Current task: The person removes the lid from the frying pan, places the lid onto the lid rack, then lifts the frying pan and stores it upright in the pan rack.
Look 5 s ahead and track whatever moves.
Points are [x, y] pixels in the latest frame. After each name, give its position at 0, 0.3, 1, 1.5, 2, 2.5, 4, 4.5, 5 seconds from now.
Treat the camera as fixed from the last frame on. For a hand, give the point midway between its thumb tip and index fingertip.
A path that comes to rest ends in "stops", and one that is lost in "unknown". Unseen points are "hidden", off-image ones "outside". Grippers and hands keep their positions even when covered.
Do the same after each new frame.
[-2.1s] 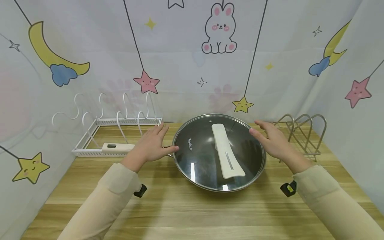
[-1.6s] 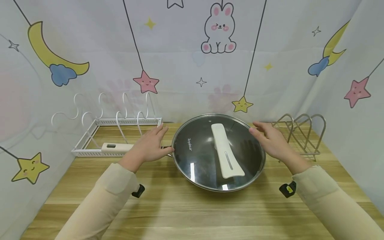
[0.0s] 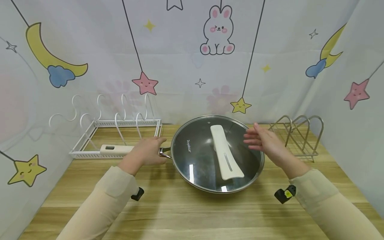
left hand: [163, 148] [162, 148] [161, 154] stops
right hand: [245, 128] [244, 128] [242, 132] [240, 134] [236, 138] [232, 141] [223, 147] [217, 147] [216, 148]

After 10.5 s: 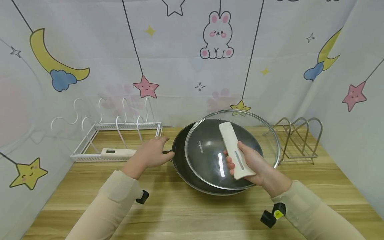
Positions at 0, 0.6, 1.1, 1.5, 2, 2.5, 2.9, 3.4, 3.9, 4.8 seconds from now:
glass lid with white handle: [233, 149] [234, 147] [236, 146] [238, 145] [239, 143] [243, 142] [244, 141] [248, 140] [251, 140] [256, 139]
left hand: [168, 144] [172, 144] [175, 144] [177, 144] [178, 144] [179, 143] [180, 143] [181, 142] stops
right hand: [227, 146] [228, 144] [229, 144] [230, 142] [231, 142] [234, 141] [236, 141] [238, 140] [241, 140] [245, 139]

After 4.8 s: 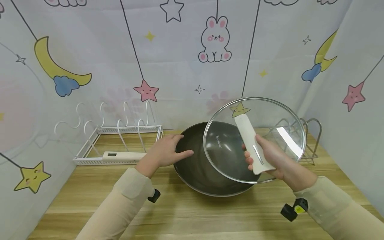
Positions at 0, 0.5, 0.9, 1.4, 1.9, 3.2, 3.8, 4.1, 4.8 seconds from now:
glass lid with white handle: [254, 140] [258, 139] [261, 139] [263, 138] [265, 136] [275, 133] [279, 132] [280, 131] [288, 129]
right hand: [244, 140] [247, 139] [249, 139] [250, 139] [252, 138] [261, 135] [264, 135] [265, 134] [270, 133]

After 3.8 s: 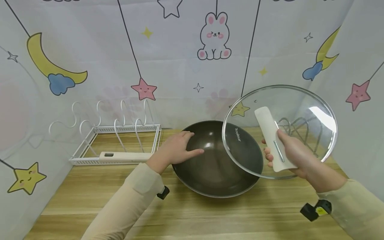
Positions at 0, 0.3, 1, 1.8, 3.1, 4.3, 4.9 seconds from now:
glass lid with white handle: [280, 131] [281, 131] [290, 128] [295, 130] [305, 129] [318, 126] [323, 125]
right hand: [264, 134] [265, 134] [271, 133] [276, 134] [285, 134] [297, 133] [300, 132]

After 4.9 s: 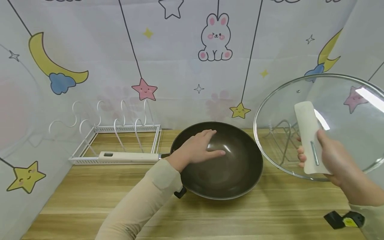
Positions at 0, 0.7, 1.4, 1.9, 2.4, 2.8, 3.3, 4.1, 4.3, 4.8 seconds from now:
glass lid with white handle: [325, 127] [330, 126] [331, 128] [334, 127] [336, 126] [338, 125] [341, 124] [343, 122] [344, 120] [344, 118]
right hand: [301, 134] [307, 133] [310, 134] [313, 135] [315, 134] [317, 134] [319, 133] [322, 132] [323, 131] [324, 129]

